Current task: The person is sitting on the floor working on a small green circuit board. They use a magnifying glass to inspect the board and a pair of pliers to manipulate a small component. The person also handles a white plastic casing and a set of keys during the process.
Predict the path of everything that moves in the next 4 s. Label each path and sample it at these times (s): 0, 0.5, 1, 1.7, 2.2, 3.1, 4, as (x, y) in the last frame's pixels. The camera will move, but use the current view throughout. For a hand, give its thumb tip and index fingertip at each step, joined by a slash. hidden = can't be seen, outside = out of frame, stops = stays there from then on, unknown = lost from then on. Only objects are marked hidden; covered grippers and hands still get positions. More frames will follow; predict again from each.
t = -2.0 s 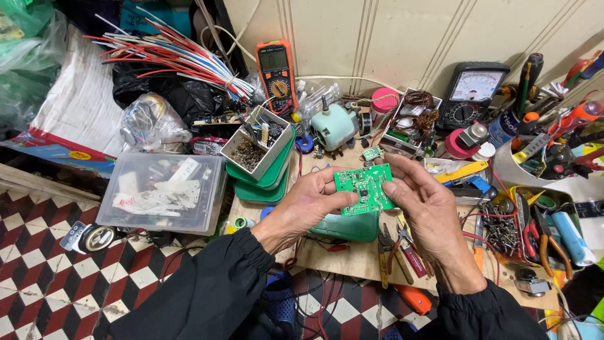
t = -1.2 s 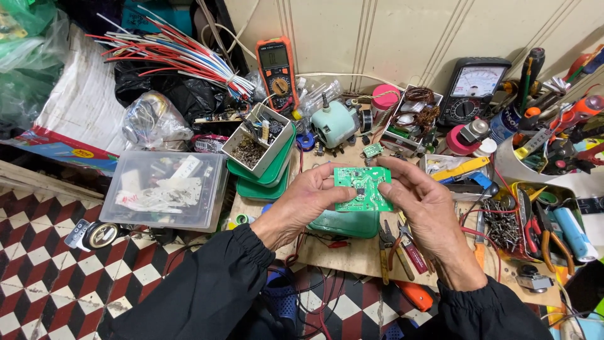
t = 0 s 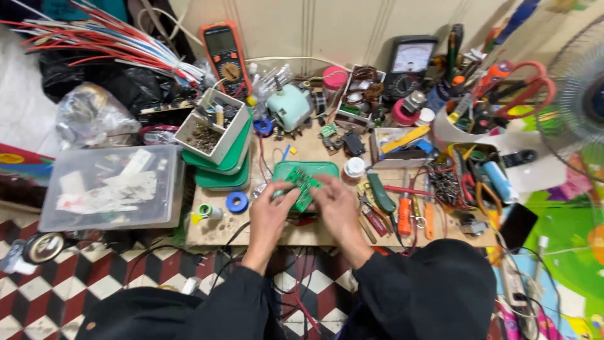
small green circuit board: (301, 187) (278, 211) (288, 199) stops
black power cord with alligator clips: (236, 234) (236, 234) (236, 234) (240, 229) (224, 235) (326, 244) (139, 290)
left hand: (297, 188)/(291, 183) (272, 210)/(270, 207) (288, 198)/(286, 194) (222, 255)/(214, 252) (216, 270)/(223, 267) (140, 274)/(168, 260) outside
right hand: (314, 191)/(316, 179) (308, 203)/(300, 189) (345, 209)/(345, 185) (328, 240)/(325, 256) (294, 275)/(291, 270) (301, 308)/(283, 288) (325, 252)/(311, 243)

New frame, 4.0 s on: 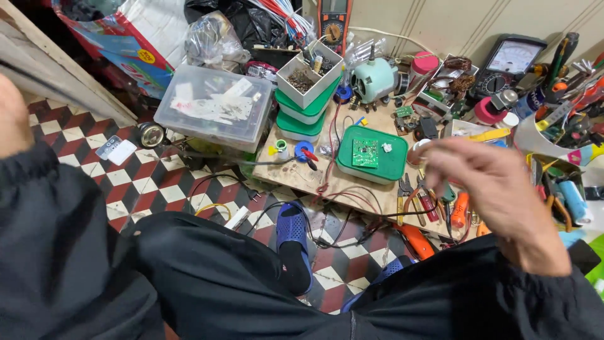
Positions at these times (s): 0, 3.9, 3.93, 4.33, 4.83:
red and black multimeter test leads: (327, 175) outside (343, 1) hidden hidden

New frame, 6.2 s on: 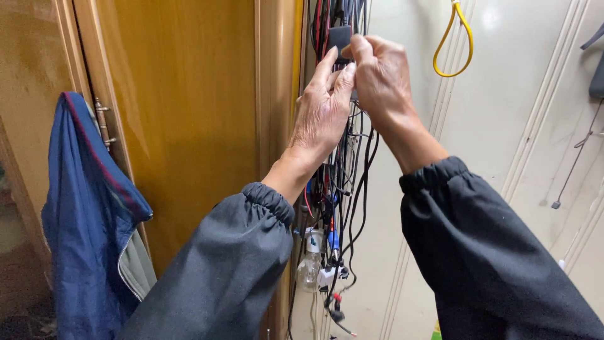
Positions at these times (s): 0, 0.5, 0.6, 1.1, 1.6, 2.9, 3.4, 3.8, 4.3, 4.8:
black power cord with alligator clips: (366, 175) (365, 156) (363, 156) (349, 170) (355, 172) (462, 174) (452, 143) (415, 161) (394, 189) hidden
left hand: (351, 70)/(335, 50) (366, 83)/(354, 67) (364, 97)/(350, 72) (369, 103)/(347, 76) (349, 127)/(351, 113) outside outside (338, 53)/(339, 2) (320, 185)/(321, 136) outside
right hand: (355, 39)/(340, 55) (357, 34)/(341, 45) (356, 34)/(341, 48) (354, 8)/(341, 34) (358, 48)/(346, 57) outside (453, 40)/(439, 29) (431, 72)/(430, 36) (410, 163)/(432, 123) outside

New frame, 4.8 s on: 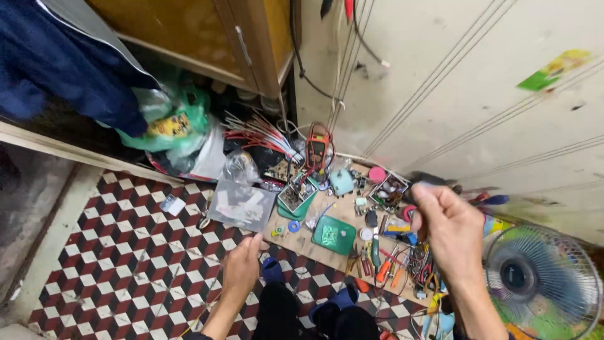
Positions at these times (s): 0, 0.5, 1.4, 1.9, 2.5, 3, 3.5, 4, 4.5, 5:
small green circuit board: (330, 235) (330, 235) (330, 235) (330, 235) (369, 270) (387, 263) (381, 264) (378, 266) (365, 268) (355, 268)
left hand: (258, 239)/(264, 248) (324, 256)/(329, 253) (329, 297)/(326, 295) (324, 271)/(324, 270) (350, 293)/(346, 269) (360, 291)/(352, 271) (360, 290)/(351, 273) (359, 290)/(352, 273) (357, 289)/(349, 274) (352, 283)/(344, 269)
right hand: (419, 191)/(410, 197) (373, 249)/(366, 259) (376, 300)/(374, 285) (407, 290)/(408, 279) outside (435, 337)/(435, 335) (390, 312)/(391, 307) outside/(442, 338) outside/(404, 333) (375, 338)/(377, 325)

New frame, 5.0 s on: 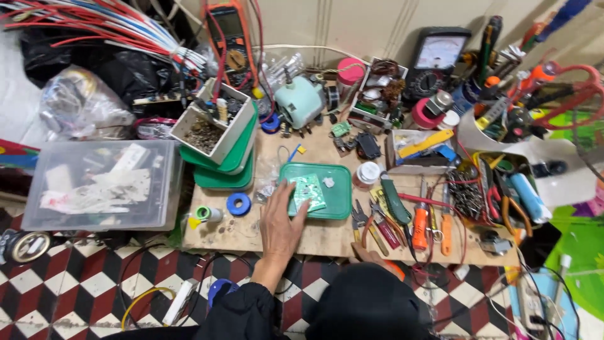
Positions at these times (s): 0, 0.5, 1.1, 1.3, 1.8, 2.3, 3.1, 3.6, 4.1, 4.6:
small green circuit board: (308, 193) (301, 189) (297, 188) (296, 187) (301, 190) stops
helping-hands stand with magnifying glass: (36, 246) (36, 246) (36, 246) (36, 246) (36, 246) (36, 246) outside outside (313, 78) (316, 111)
thin loop of solder wire: (282, 153) (281, 151) (261, 143) (248, 137) (311, 243) hidden hidden hidden hidden hidden
left hand: (309, 204)/(292, 183) (284, 158)/(269, 150) (274, 134)/(266, 133) (259, 134)/(251, 132) (296, 276)/(298, 252) (34, 292)/(39, 288) outside/(11, 305) (13, 234)/outside (310, 81)/(305, 80) (312, 110)/(312, 110)
right hand: (352, 265)/(353, 245) (304, 204)/(317, 182) (296, 206)/(309, 185) (295, 210)/(310, 182) (322, 203)/(302, 208) (359, 154)/(351, 162) unknown

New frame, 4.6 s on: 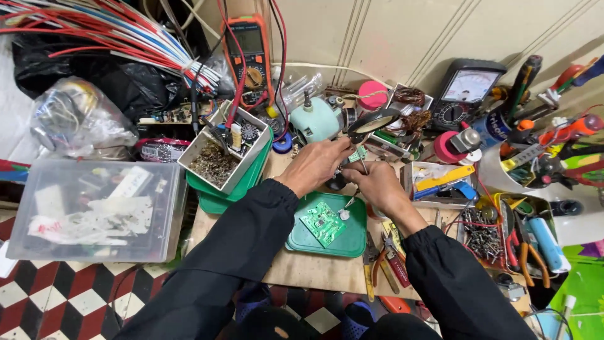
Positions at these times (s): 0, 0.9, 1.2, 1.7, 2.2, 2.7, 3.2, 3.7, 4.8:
helping-hands stand with magnifying glass: (351, 156) (338, 180) (336, 181) (333, 178) (331, 179) (331, 179) (327, 180) (325, 182) (326, 185)
left hand: (347, 153)/(345, 152) (314, 196)/(310, 170) (312, 192)/(308, 176) (314, 191)/(314, 185) (311, 189)/(313, 184) (310, 191)/(310, 184) (309, 193)/(308, 186) stops
right hand: (346, 176)/(343, 177) (340, 211)/(342, 228) (356, 207)/(351, 211) (345, 198)/(351, 208) (353, 196)/(349, 214) (354, 195)/(349, 219) (357, 191)/(346, 212) (363, 191)/(347, 203) (356, 205)/(346, 216)

